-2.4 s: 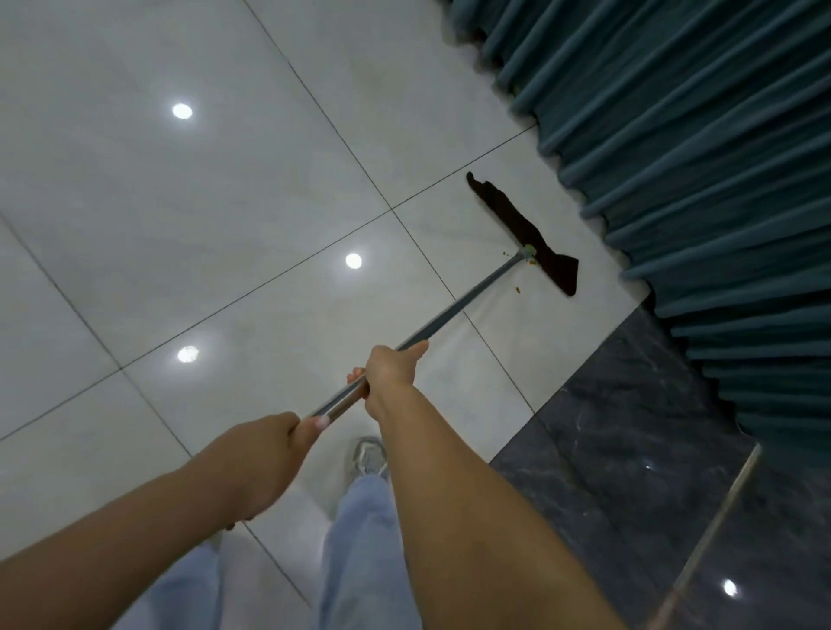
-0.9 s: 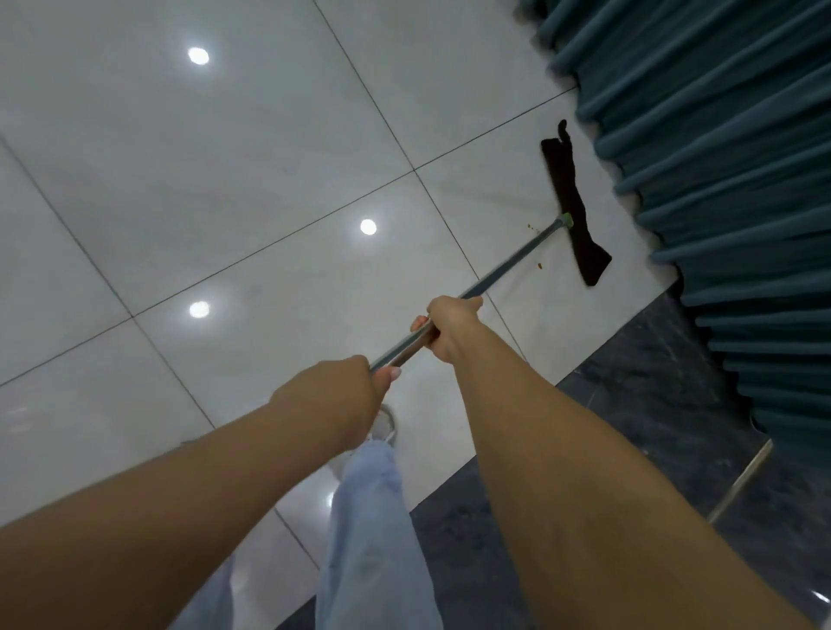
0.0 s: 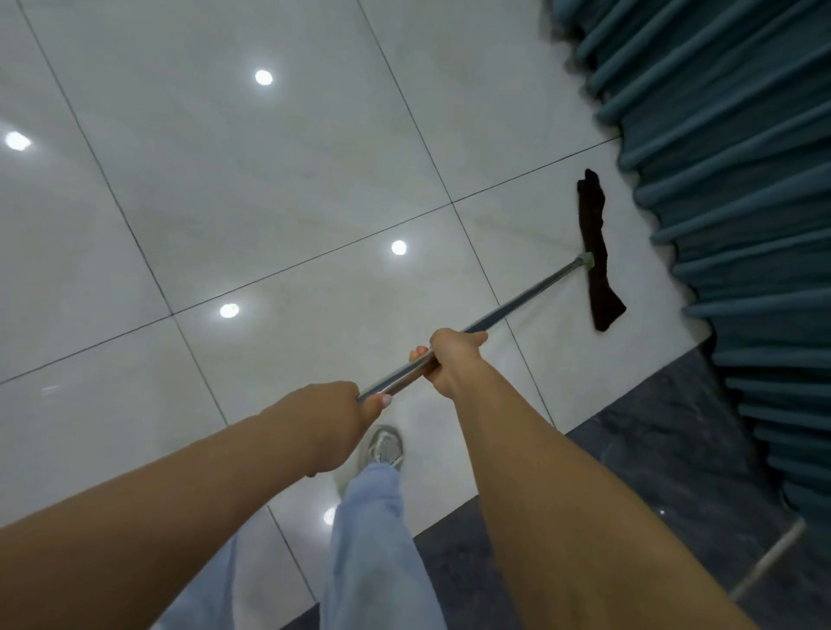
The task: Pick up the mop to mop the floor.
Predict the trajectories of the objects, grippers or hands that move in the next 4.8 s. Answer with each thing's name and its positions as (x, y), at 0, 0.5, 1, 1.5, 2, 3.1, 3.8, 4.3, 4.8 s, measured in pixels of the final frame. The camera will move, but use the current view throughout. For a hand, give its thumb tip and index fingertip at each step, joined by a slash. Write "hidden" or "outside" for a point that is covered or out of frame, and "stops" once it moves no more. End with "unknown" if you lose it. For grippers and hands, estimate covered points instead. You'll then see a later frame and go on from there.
flat mop with green grip and dark cloth: (491, 320) (499, 343) (291, 345) (458, 364) (442, 437) (551, 481) (547, 523) outside outside
left hand: (390, 394)/(350, 424) (394, 420)/(353, 455) (54, 425)/outside (350, 450)/(297, 502) (328, 538)/(281, 600) (478, 585)/outside outside outside outside
right hand: (436, 342)/(475, 334) (441, 362)/(481, 354) (225, 352)/(303, 349) (407, 372)/(445, 360) (395, 433)/(437, 411) (500, 487)/(540, 461) (494, 530)/(524, 494) outside outside

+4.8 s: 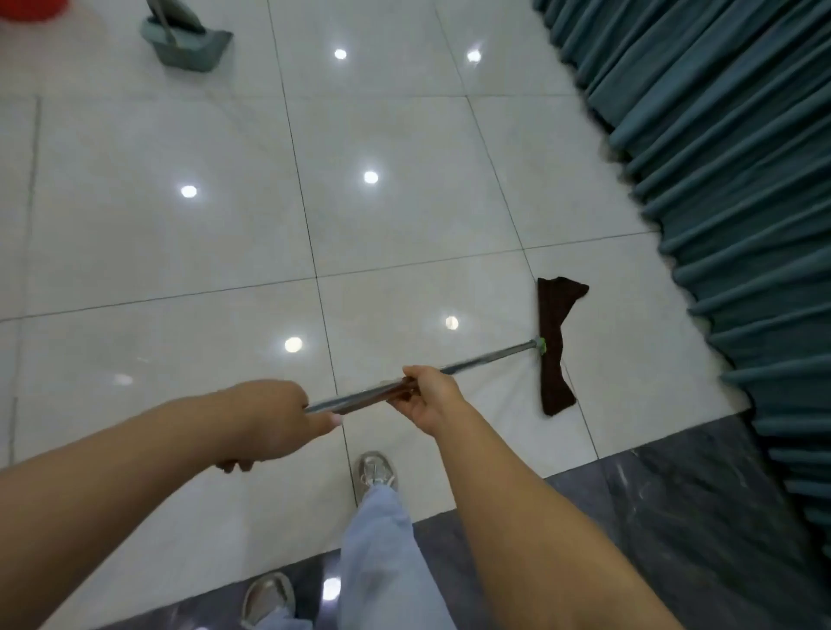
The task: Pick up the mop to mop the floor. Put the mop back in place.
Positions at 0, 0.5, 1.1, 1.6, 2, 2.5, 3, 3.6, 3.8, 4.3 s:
flat mop with green grip and dark cloth: (448, 370) (515, 285) (524, 243) (590, 206) (590, 177) (524, 38) outside outside outside outside
left hand: (344, 414)/(294, 434) (447, 163)/(442, 158) (589, 56)/(545, 7) outside/(693, 10) outside outside unknown
right hand: (398, 374)/(399, 376) (498, 240)/(478, 249) (549, 191)/(549, 199) (621, 151)/(615, 156) (625, 148)/(634, 149) outside outside outside outside outside

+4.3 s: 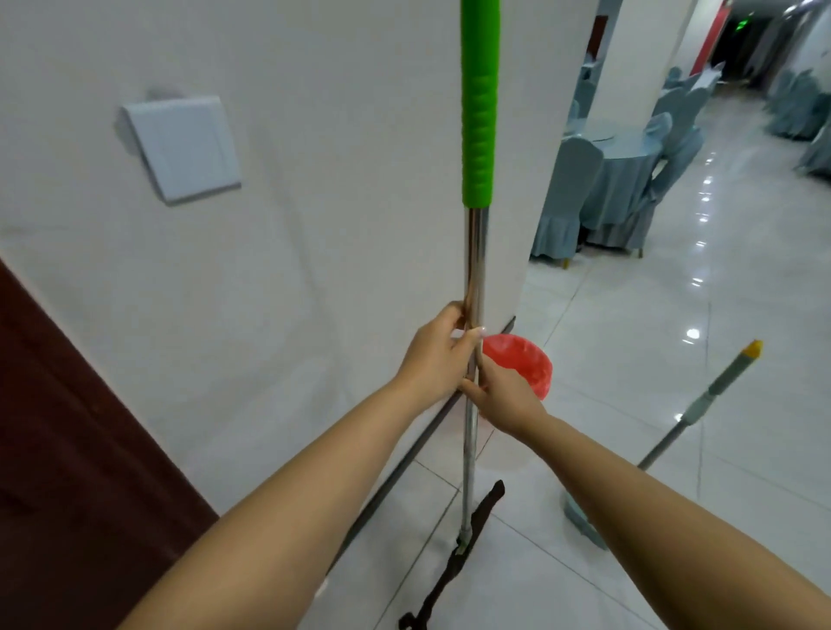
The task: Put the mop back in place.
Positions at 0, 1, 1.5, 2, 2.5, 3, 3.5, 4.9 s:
flat mop with green grip and dark cloth: (473, 351) (375, 345) (435, 402) stops
gray-green broom and dustpan set: (662, 446) (662, 446) (662, 446) (662, 446) (662, 446) (640, 461) (585, 427) (466, 381)
left hand: (480, 325)/(480, 316) (407, 301)/(390, 300) (424, 331)/(399, 316) (572, 358)/(553, 332) (705, 377)/(684, 362) (694, 408)/(680, 400) (614, 362)/(612, 363) (464, 325)/(460, 314)
right hand: (450, 378)/(460, 364) (394, 342)/(395, 349) (439, 338)/(436, 336) (631, 355)/(622, 347) (739, 391)/(738, 382) (706, 393)/(699, 389) (622, 348)/(620, 348) (478, 305)/(477, 309)

